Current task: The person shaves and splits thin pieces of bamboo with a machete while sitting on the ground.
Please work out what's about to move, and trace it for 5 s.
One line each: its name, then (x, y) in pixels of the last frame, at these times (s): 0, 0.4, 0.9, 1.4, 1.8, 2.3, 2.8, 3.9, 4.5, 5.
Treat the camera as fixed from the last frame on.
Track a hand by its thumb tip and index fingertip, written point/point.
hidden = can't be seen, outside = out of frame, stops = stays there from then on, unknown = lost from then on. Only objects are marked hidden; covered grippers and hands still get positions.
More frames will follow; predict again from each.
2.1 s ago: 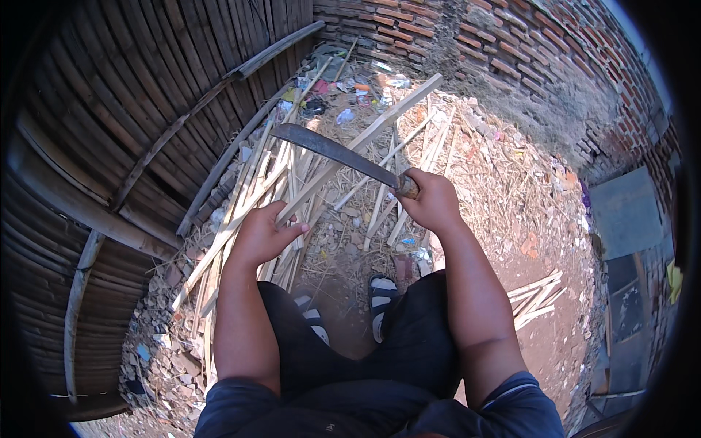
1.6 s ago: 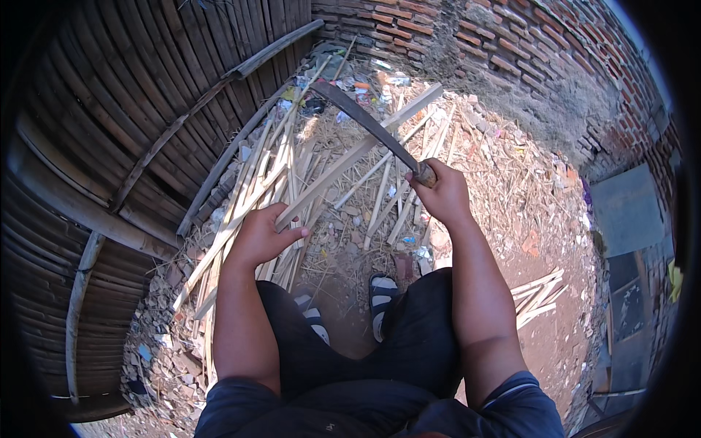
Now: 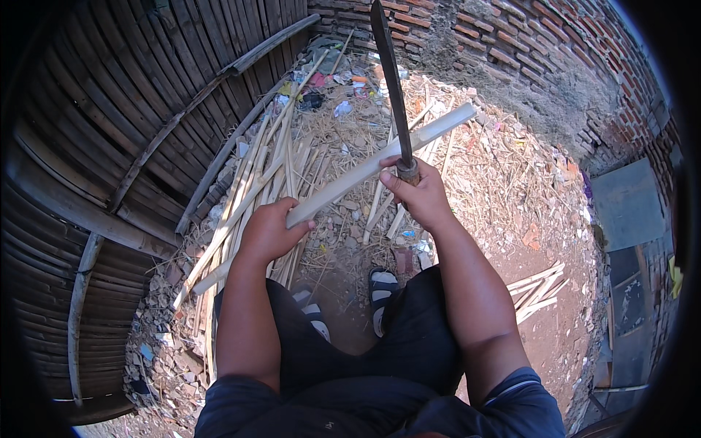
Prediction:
machete with wooden handle: (394, 93) (398, 98) (349, 141) (350, 143) (333, 159) (322, 158) (329, 151) (323, 167) (323, 162) (335, 155)
long pale bamboo strip: (332, 192) (315, 190) (302, 182) (302, 180) (301, 177) (305, 176) (308, 181) (305, 182) (301, 173) (304, 169)
left hand: (311, 227)/(296, 212) (302, 215)/(285, 205) (295, 205)/(273, 203) (291, 204)/(270, 201) (290, 203)/(270, 199) (296, 198)/(276, 194) (300, 200)/(281, 198) (298, 202)/(277, 200) (292, 199)/(272, 197) (290, 198)/(270, 197)
right hand: (379, 176)/(382, 168) (389, 172)/(394, 160) (387, 187)/(398, 174) (391, 186)/(400, 174) (390, 193)/(394, 174) (380, 194)/(388, 179) (381, 195)/(388, 181) (386, 197)/(390, 179) (393, 190)/(396, 174) (398, 191)/(399, 174)

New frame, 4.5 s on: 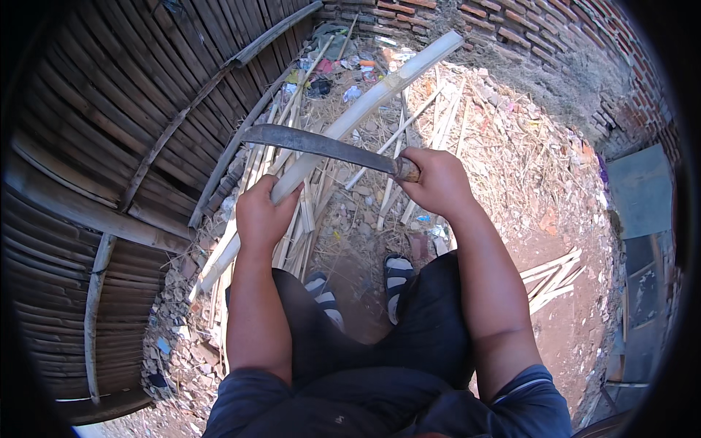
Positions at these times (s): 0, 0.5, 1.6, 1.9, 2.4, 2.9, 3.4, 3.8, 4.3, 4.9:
machete with wooden handle: (331, 148) (343, 140) (341, 133) (333, 133) (355, 143) (341, 137) (324, 141) (353, 108) (366, 100) (361, 117)
long pale bamboo strip: (309, 160) (312, 156) (306, 150) (301, 151) (317, 155) (305, 148) (292, 145) (294, 146) (298, 146) (307, 148)
left hand: (300, 187)/(280, 186) (298, 186)/(278, 186) (291, 184)/(273, 186) (285, 187)/(266, 188) (302, 183)/(282, 181) (291, 181)/(270, 182) (275, 184)/(255, 184) (275, 185)/(256, 184) (280, 185)/(258, 185) (288, 184)/(268, 186)
right hand: (404, 174)/(407, 157) (409, 175)/(410, 157) (403, 173)/(409, 158) (402, 169)/(406, 154) (424, 181)/(428, 160) (417, 179)/(426, 159) (406, 176)/(411, 155) (418, 167)/(426, 144) (426, 166)/(438, 147) (424, 173)/(434, 158)

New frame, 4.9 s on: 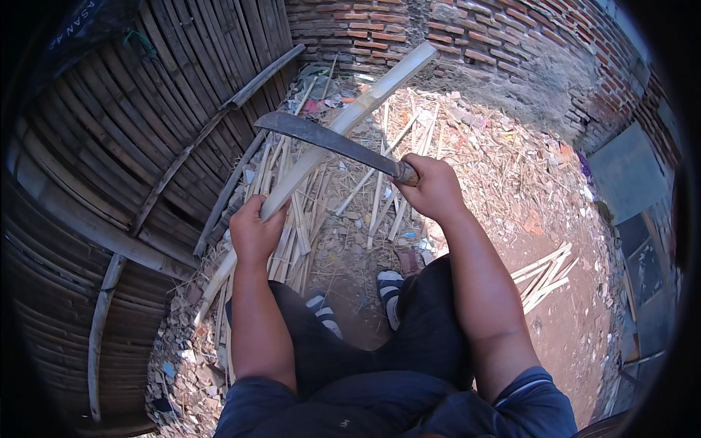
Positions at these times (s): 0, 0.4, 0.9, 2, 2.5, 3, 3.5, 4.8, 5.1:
machete with wooden handle: (340, 143) (386, 112) (362, 125) (327, 174) (336, 158) (366, 130) (358, 135) (333, 175) (378, 120)
long pale bamboo strip: (299, 172) (302, 172) (303, 175) (298, 177) (298, 181) (299, 188) stops
left hand: (285, 202)/(268, 205) (288, 203)/(270, 205) (290, 204)/(272, 204) (285, 206)/(268, 208) (286, 208)/(270, 208) (291, 210)/(274, 211) stops
right hand: (394, 183)/(401, 170) (411, 170)/(420, 164) (407, 171)/(415, 162) (398, 191)/(399, 176) (394, 186)/(395, 174) (396, 172)/(403, 161) (386, 182)/(394, 172) (376, 198)/(384, 185) (391, 177)/(400, 175)

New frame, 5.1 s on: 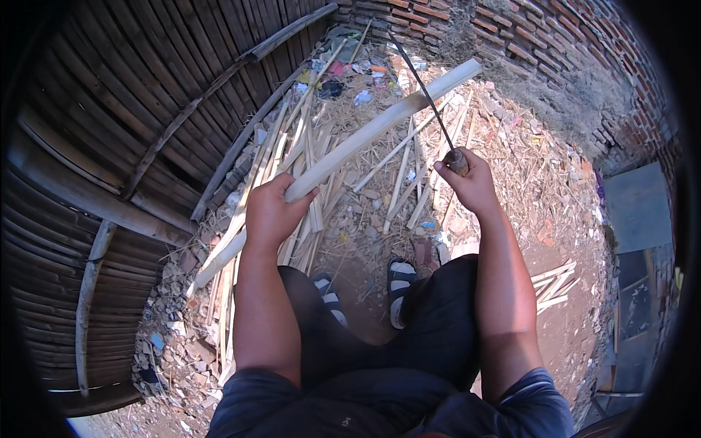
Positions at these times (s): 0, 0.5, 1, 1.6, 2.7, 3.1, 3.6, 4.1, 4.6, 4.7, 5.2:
machete with wooden handle: (429, 101) (450, 91) (370, 138) (363, 136) (383, 124) (362, 142) (363, 143) (365, 142) (387, 125) (357, 150) (381, 124)
right hand: (434, 168)/(442, 166) (433, 165)/(440, 164) (421, 178)/(430, 164) (416, 179)/(425, 166) (429, 172)/(438, 163) (420, 178)/(429, 167) (419, 182)/(425, 166) (415, 183)/(422, 167) (431, 175)/(435, 161) (421, 184)/(422, 169) (429, 175)/(436, 160)

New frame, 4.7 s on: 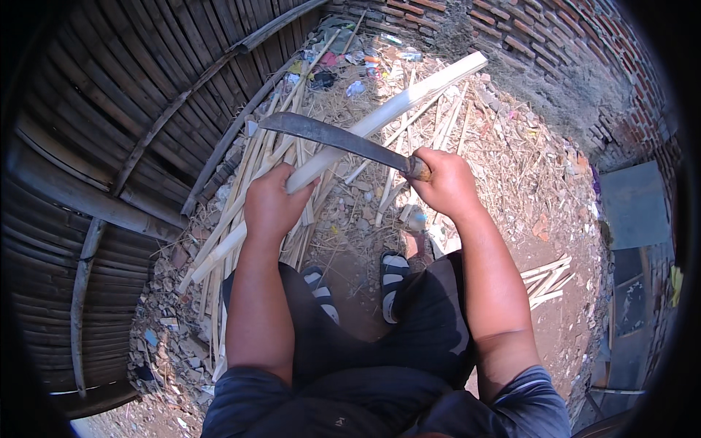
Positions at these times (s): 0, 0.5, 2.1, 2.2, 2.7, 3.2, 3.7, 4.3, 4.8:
machete with wooden handle: (347, 141) (372, 114) (419, 91) (417, 90) (392, 101) (386, 111) (371, 128) (361, 137) (336, 166)
left hand: (313, 182)/(293, 178) (308, 182)/(289, 177) (306, 182)/(286, 181) (308, 183)/(287, 182) (309, 190)/(291, 188) (307, 194)/(291, 192) (310, 197)/(291, 194) (308, 194)/(291, 190) (312, 191)/(292, 186)
right hand: (413, 176)/(415, 161) (423, 167)/(430, 151) (434, 147)/(443, 145) (433, 148)/(442, 145) (427, 158)/(433, 146) (427, 161)/(432, 146) (421, 168)/(425, 151) (415, 171)/(421, 156) (405, 183)/(404, 164)

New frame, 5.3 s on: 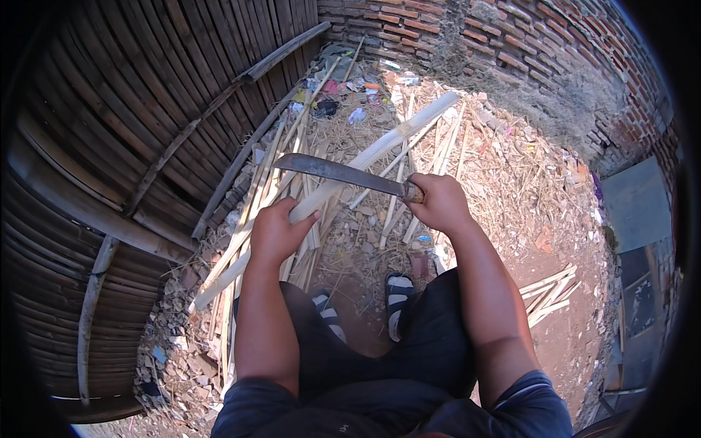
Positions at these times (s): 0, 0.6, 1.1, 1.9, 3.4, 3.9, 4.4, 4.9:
machete with wooden handle: (350, 175) (378, 149) (407, 127) (359, 162) (396, 133) (339, 192) (334, 192) (361, 159)
left hand: (317, 216)/(299, 211) (312, 213)/(294, 211) (306, 212)/(290, 209) (322, 223)/(308, 222) (322, 227)/(305, 224) (324, 223)/(305, 219) stops
right hand: (408, 201)/(411, 185) (419, 192)/(427, 177) (429, 177)/(439, 170) (416, 194)/(417, 178) (422, 182)/(432, 170) (401, 207)/(401, 189) (395, 211)/(395, 193) (403, 199)/(411, 186)

